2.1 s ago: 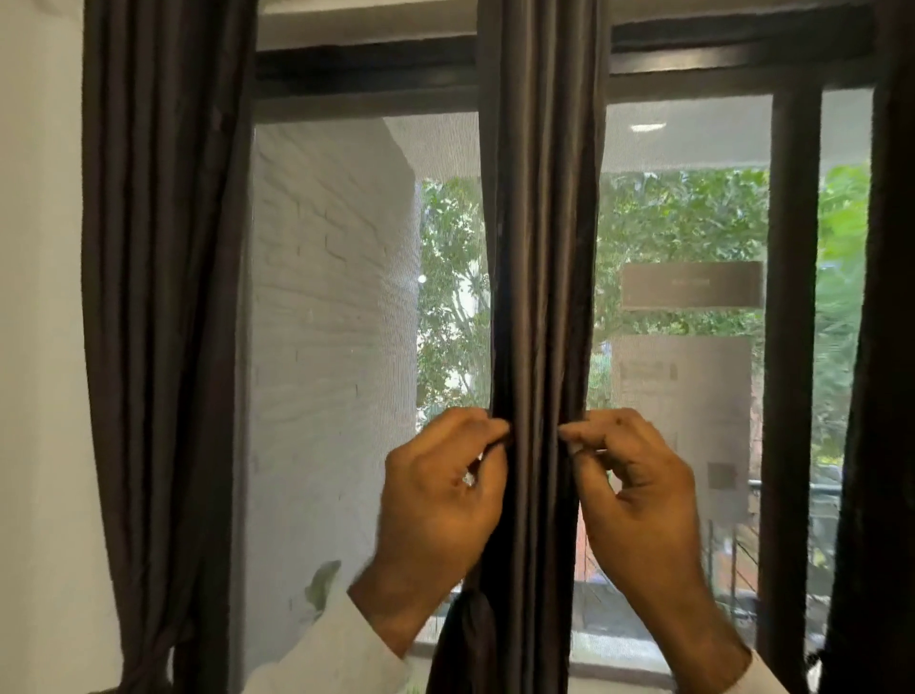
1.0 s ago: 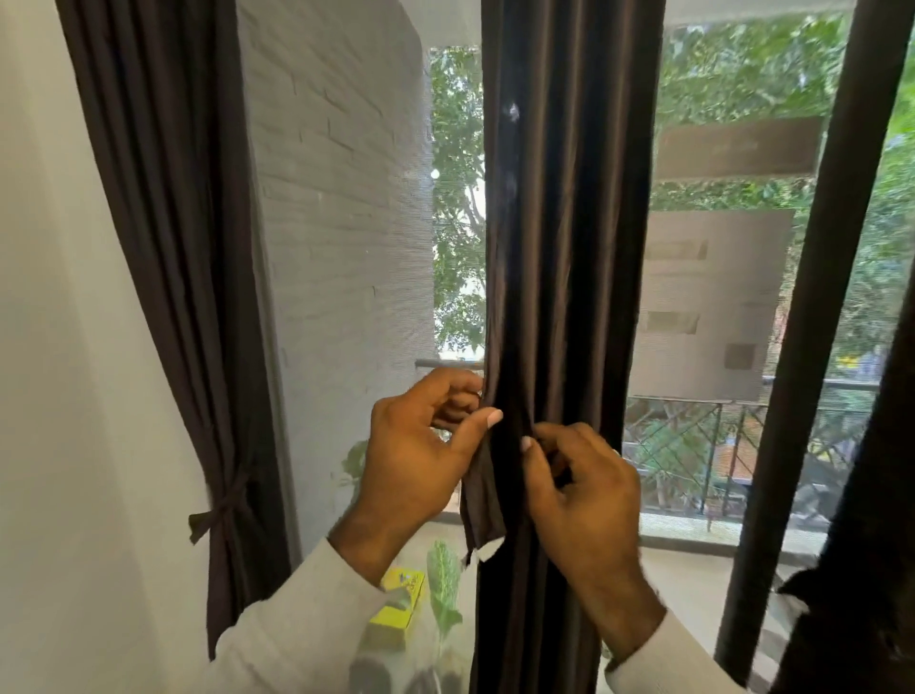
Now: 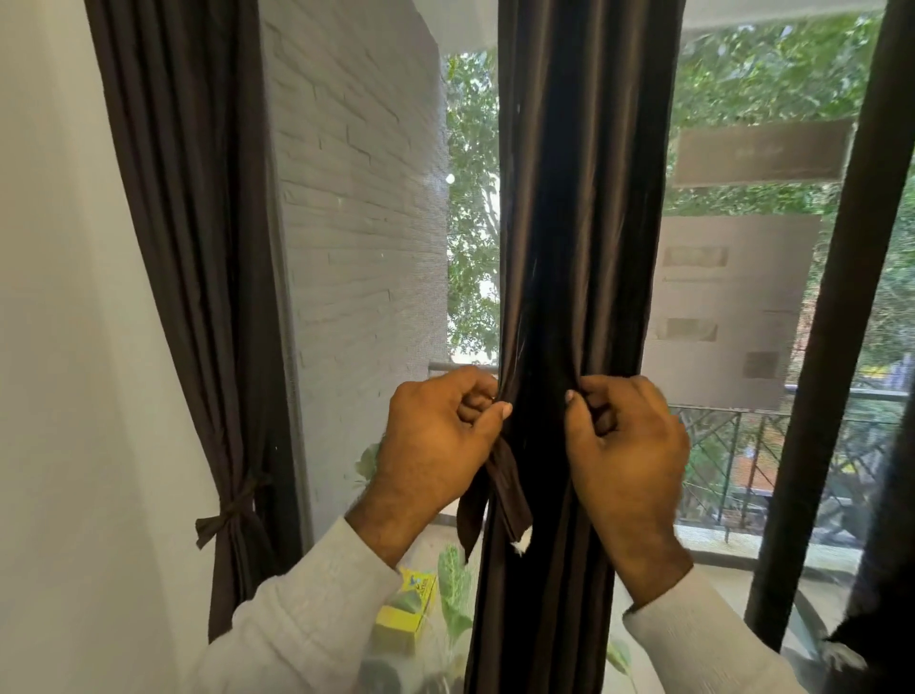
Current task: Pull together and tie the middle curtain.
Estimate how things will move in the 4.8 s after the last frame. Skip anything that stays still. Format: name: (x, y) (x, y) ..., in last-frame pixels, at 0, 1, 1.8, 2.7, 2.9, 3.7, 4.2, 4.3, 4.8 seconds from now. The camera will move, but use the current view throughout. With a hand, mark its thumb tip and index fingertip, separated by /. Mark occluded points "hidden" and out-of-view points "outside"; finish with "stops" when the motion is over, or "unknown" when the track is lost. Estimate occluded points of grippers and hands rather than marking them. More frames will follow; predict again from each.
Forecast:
dark brown curtain panel: (569, 343) (574, 351) (574, 354) (563, 355) (562, 357) (550, 359) stops
brown tieback strap with white tips: (502, 489) (511, 489) (533, 493) (521, 498) (521, 497) (511, 491) (506, 484) (518, 485) (523, 483)
left hand: (501, 404)/(497, 392) (515, 397)/(509, 404) (547, 396)/(533, 407) (530, 406)/(527, 402) (540, 404)/(532, 398) (518, 393)/(506, 413) (518, 398)/(508, 384) (516, 402)/(509, 379) (539, 395)/(520, 399)
right hand: (578, 399)/(583, 385) (573, 419)/(577, 410) (555, 456)/(527, 430) (558, 454)/(546, 412) (545, 471)/(539, 424) (580, 475)/(545, 464) (556, 422)/(574, 390) (563, 425)/(566, 395) (540, 452)/(520, 422)

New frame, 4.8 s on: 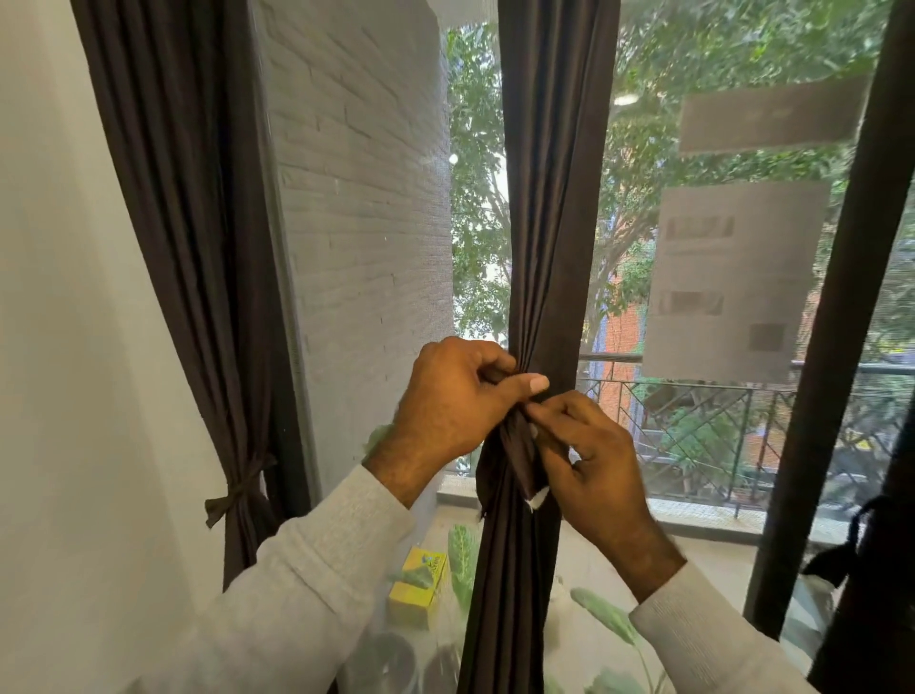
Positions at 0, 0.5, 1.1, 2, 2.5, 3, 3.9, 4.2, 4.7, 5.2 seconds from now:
dark brown curtain panel: (545, 329) (550, 327) (552, 332) (546, 335) (545, 336) (546, 332) (541, 339) (528, 338) (520, 335) (519, 336)
brown tieback strap with white tips: (519, 455) (498, 465) (515, 468) (507, 454) (517, 464) (498, 466) (483, 460) (486, 466) (470, 447) (557, 501)
left hand: (536, 370)/(518, 375) (507, 371)/(489, 386) (539, 369)/(519, 388) (511, 365)/(489, 381) (535, 368)/(520, 381) (529, 375)/(499, 395) (522, 378)/(503, 392) (525, 373)/(504, 392) (507, 385)/(491, 395) (502, 388)/(506, 389)
right hand: (539, 427)/(519, 398) (588, 383)/(584, 382) (540, 430)/(528, 402) (581, 384)/(580, 381) (546, 436)/(540, 392) (565, 394)/(571, 380) (566, 399)/(574, 394) (532, 438)/(533, 413) (597, 422)/(595, 413) (552, 466)/(539, 452)

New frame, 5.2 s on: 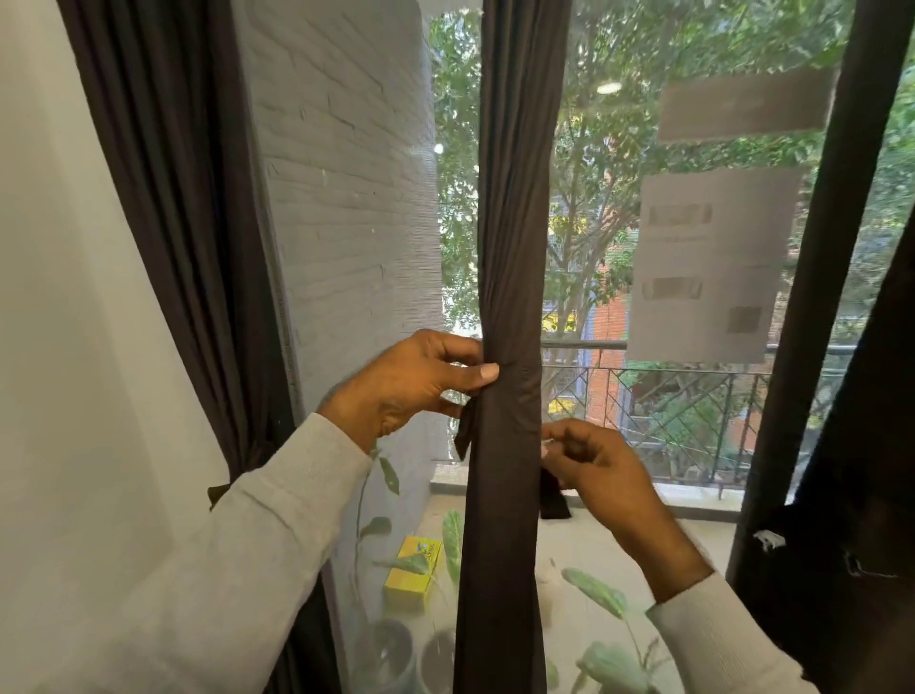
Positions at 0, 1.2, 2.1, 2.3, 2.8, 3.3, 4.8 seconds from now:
dark brown curtain panel: (510, 322) (539, 324) (547, 311) (538, 305) (544, 307) (548, 308) (527, 317)
brown tieback strap with white tips: (549, 479) (549, 434) (557, 393) (566, 384) (559, 386) (559, 385) (521, 391)
left hand: (495, 372)/(498, 373) (530, 412)/(536, 405) (542, 413)/(540, 359) (538, 395)/(563, 327) (531, 388)/(551, 348) (537, 404)/(547, 375) (499, 405)/(506, 387)
right hand: (544, 446)/(531, 433) (550, 441)/(550, 420) (583, 375)/(600, 371) (568, 373)/(582, 366) (576, 386)/(574, 377) (577, 381)/(580, 369) (552, 402)/(547, 391)

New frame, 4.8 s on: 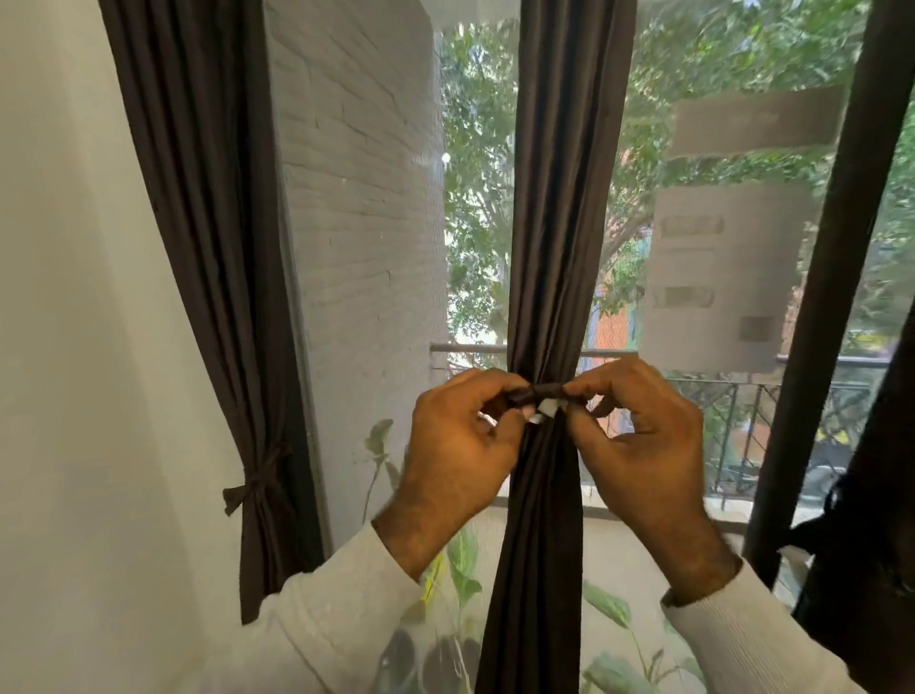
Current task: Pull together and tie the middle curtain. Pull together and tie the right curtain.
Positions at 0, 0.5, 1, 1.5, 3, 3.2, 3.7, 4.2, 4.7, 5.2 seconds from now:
dark brown curtain panel: (549, 322) (561, 319) (538, 295) (572, 290) (585, 295) (577, 307) (569, 316) (545, 321) outside outside
brown tieback strap with white tips: (542, 393) (542, 383) (579, 388) (572, 364) (612, 374) (608, 375) (575, 383) (541, 384) (570, 391) (570, 391)
left hand: (520, 407)/(527, 389) (504, 392)/(498, 367) (531, 373)/(547, 351) (572, 337)/(583, 329) (587, 386)/(610, 345) (587, 375)/(594, 368) (520, 404)/(532, 410) (467, 411)/(487, 408) (524, 394)/(523, 381) outside/(906, 144)
right hand: (572, 405)/(569, 394) (589, 390)/(588, 377) (545, 394)/(543, 395) (585, 376)/(588, 365) (647, 357)/(632, 364) (629, 363)/(609, 363) (622, 334)/(640, 307) (610, 331)/(628, 306) (672, 329)/(686, 305) outside

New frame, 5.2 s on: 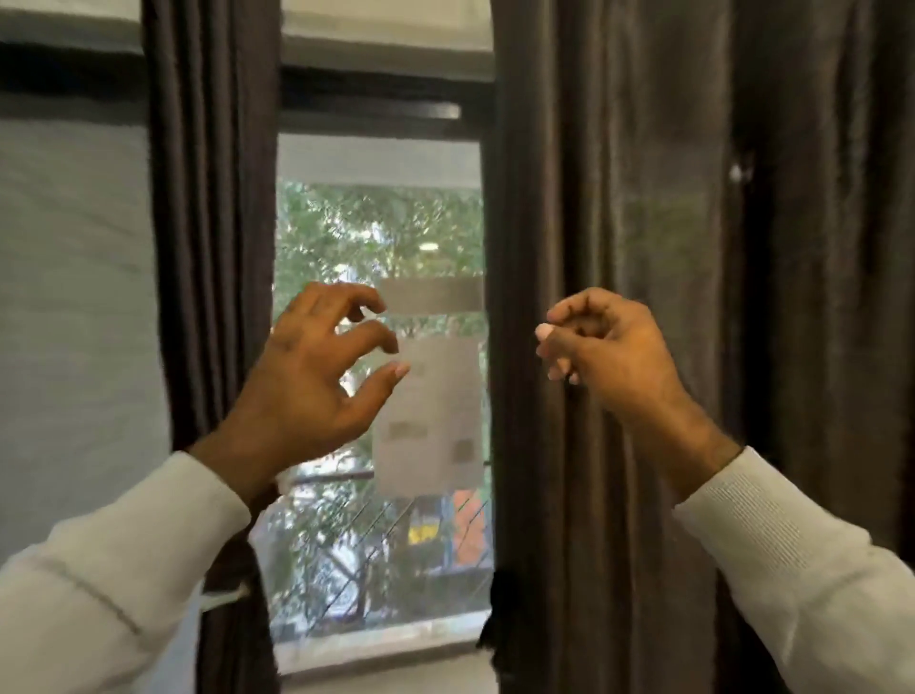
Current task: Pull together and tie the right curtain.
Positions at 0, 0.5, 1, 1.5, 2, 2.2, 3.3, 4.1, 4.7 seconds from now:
dark brown embossed curtain panel: (643, 415) (625, 291) (596, 217) (587, 211) (604, 210) (594, 204) (546, 183) (565, 214) (583, 252)
left hand: (402, 361)/(388, 350) (587, 158)/(520, 145) (507, 49)/(478, 76) outside/(560, 38) outside/(578, 39) outside outside outside/(556, 57) (535, 139)/(572, 177)
right hand: (544, 332)/(556, 327) (606, 235)/(620, 227) (564, 77)/(605, 67) (660, 13)/outside outside outside outside (648, 22)/(569, 63) (659, 151)/(588, 178)

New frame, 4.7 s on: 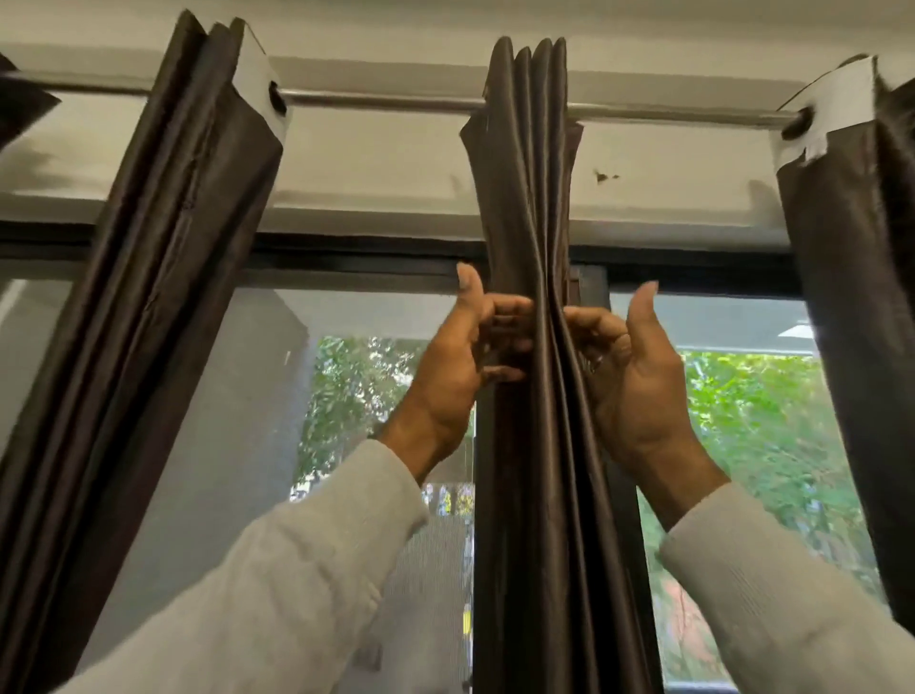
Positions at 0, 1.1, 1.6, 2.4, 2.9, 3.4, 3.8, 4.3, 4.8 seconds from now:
dark brown embossed curtain panel: (550, 415) outside outside outside outside outside outside outside outside
left hand: (465, 273)/(534, 319) outside outside outside outside outside outside outside outside
right hand: (639, 286)/(552, 320) outside outside outside outside outside outside outside outside

